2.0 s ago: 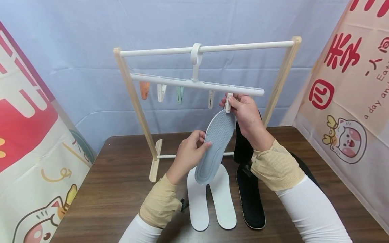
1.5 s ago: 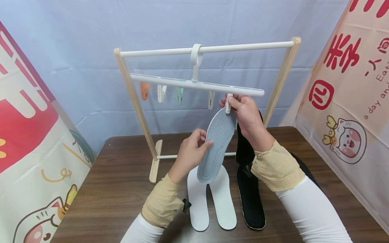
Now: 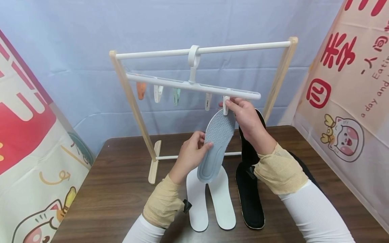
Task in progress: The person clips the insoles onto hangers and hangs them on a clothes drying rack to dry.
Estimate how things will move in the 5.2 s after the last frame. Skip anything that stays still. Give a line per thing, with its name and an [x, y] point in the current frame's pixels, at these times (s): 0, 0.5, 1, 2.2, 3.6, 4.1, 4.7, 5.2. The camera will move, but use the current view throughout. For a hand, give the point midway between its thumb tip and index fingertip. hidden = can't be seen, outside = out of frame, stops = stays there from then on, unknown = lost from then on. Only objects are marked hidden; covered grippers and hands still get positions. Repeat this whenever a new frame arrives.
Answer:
gray insole: [216, 144] [214, 142] [213, 140] [217, 132] [222, 131] stops
left hand: [214, 141] [212, 146] [206, 153] [191, 176] [193, 193] [194, 193] [195, 192] [193, 184]
right hand: [228, 101] [227, 106] [226, 110] [230, 120] [233, 139] [235, 145] [234, 149] [232, 141]

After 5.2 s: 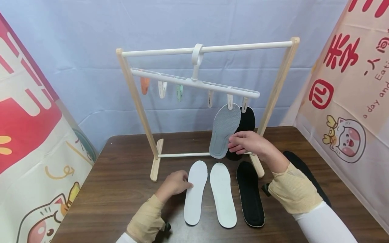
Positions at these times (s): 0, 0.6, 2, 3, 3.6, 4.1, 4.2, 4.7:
gray insole: [224, 130] [219, 138] stops
white insole: [195, 192] [193, 182] [197, 162] [197, 153] [198, 149] [199, 147] stops
left hand: [194, 182] [194, 172] [196, 155] [196, 147] [197, 143] [197, 141] stops
right hand: [233, 140] [230, 132] [221, 122] [218, 107] [216, 103] [216, 97] [215, 97] [214, 93]

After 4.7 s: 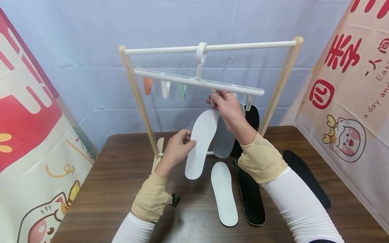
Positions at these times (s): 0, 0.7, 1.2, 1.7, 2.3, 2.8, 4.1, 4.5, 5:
white insole: [201, 144] [203, 144] [204, 144] [205, 142] [206, 141] [207, 139] [208, 140] stops
left hand: [199, 138] [201, 138] [202, 139] [203, 138] [203, 136] [205, 134] [206, 134] [207, 135] [208, 136]
right hand: [217, 92] [219, 93] [218, 93] [218, 93] [218, 94] [218, 94] [218, 96] [219, 97] [220, 105]

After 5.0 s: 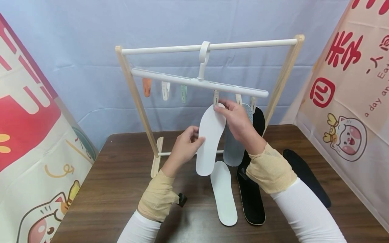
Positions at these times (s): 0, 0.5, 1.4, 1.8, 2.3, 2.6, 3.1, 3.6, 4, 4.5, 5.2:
white insole: [210, 139] [210, 139] [210, 137] [214, 137] [216, 137] [218, 136] [222, 136] [226, 135] [228, 135] [230, 135] [234, 134]
left hand: [208, 135] [208, 136] [208, 142] [212, 144] [210, 145] [199, 141] [180, 132] [166, 121] [154, 107] [151, 97] [153, 91]
right hand: [220, 104] [219, 113] [220, 130] [221, 137] [223, 140] [225, 140] [229, 139] [234, 137] [237, 137] [238, 137] [242, 136]

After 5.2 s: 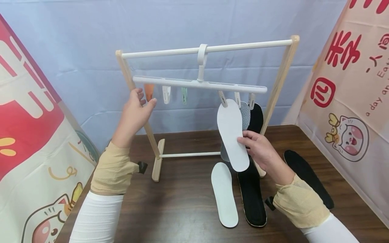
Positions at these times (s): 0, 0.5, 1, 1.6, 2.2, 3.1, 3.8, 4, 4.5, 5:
white insole: [232, 135] [233, 134] [227, 133] [223, 131] [221, 129] [217, 122] stops
left hand: [153, 94] [154, 93] [155, 95] [157, 97] [158, 97] stops
right hand: [241, 137] [240, 137] [236, 144] [233, 153] [231, 159] [239, 163] [252, 164] [256, 165] [267, 166] [277, 169]

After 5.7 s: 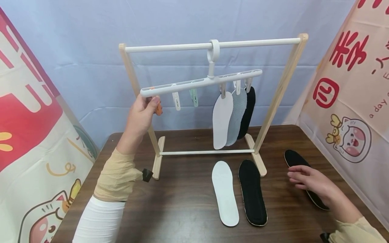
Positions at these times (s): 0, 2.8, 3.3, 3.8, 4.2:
black insole: [306, 174] hidden hidden [303, 179] [298, 180]

